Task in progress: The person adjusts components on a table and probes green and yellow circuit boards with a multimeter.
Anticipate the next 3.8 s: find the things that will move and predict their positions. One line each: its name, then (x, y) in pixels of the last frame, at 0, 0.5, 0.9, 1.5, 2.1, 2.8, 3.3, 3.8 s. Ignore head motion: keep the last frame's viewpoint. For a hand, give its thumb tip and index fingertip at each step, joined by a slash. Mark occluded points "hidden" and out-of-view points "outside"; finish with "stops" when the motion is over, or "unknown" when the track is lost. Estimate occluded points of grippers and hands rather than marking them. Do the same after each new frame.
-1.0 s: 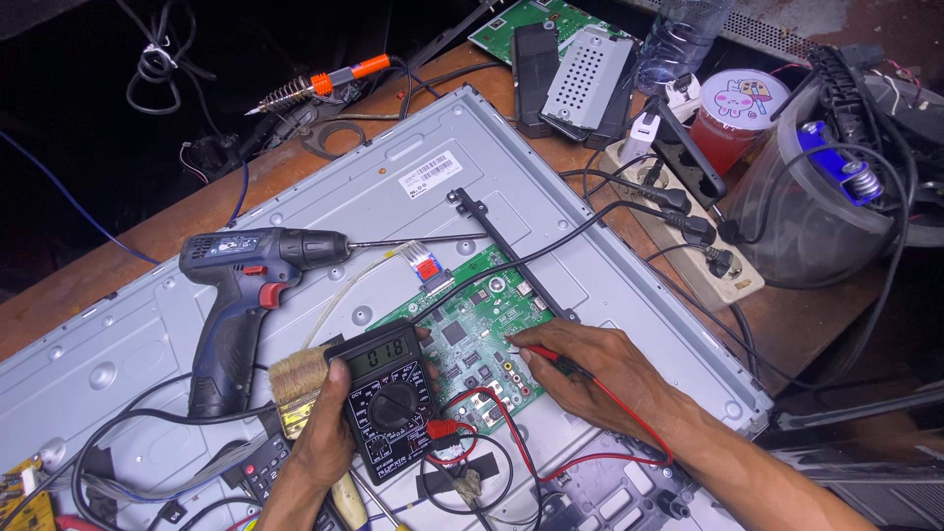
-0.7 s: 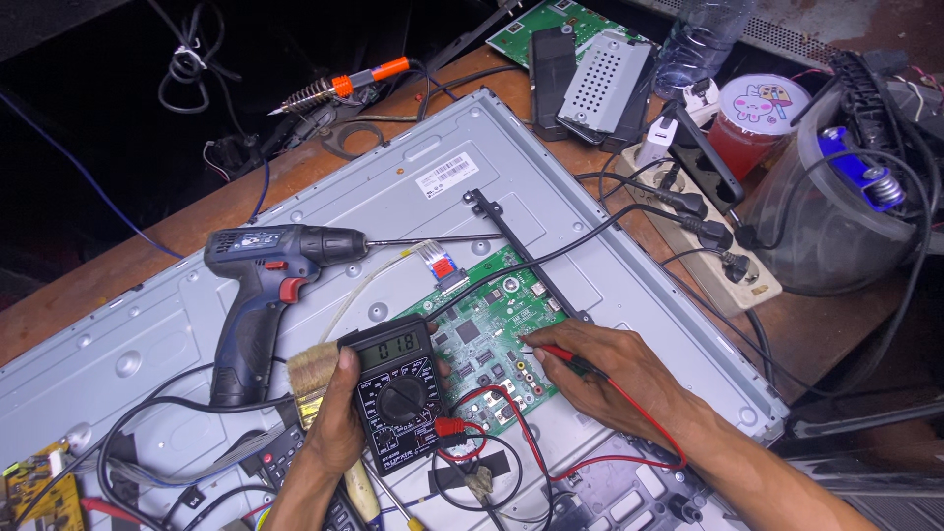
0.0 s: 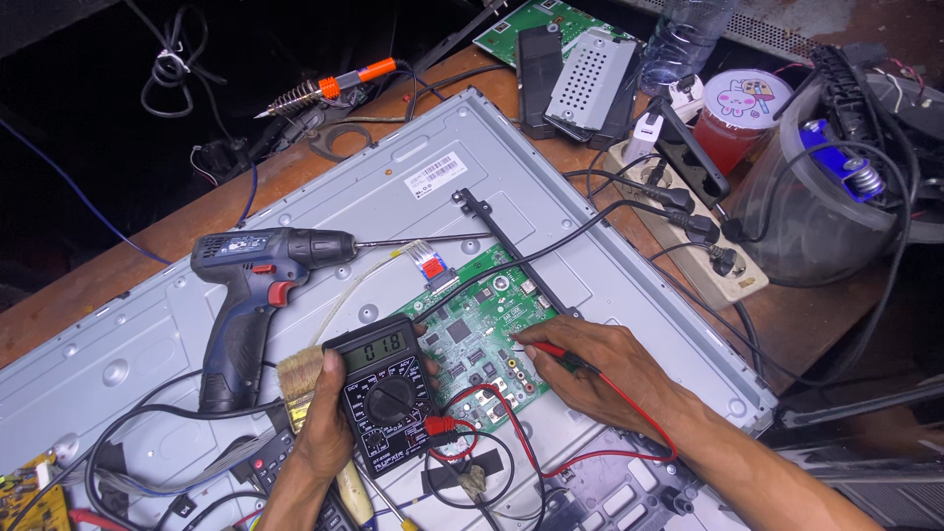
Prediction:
black digital multimeter: (386, 395) (384, 392) (382, 393) (383, 392) (380, 389) (364, 377) (373, 385) (373, 385)
left hand: (332, 359)/(417, 339) (327, 358)/(414, 336) (325, 359)/(413, 336) (325, 359)/(413, 336) (322, 350)/(406, 334) (302, 347)/(383, 326) (312, 353)/(395, 330) (312, 351)/(396, 329)

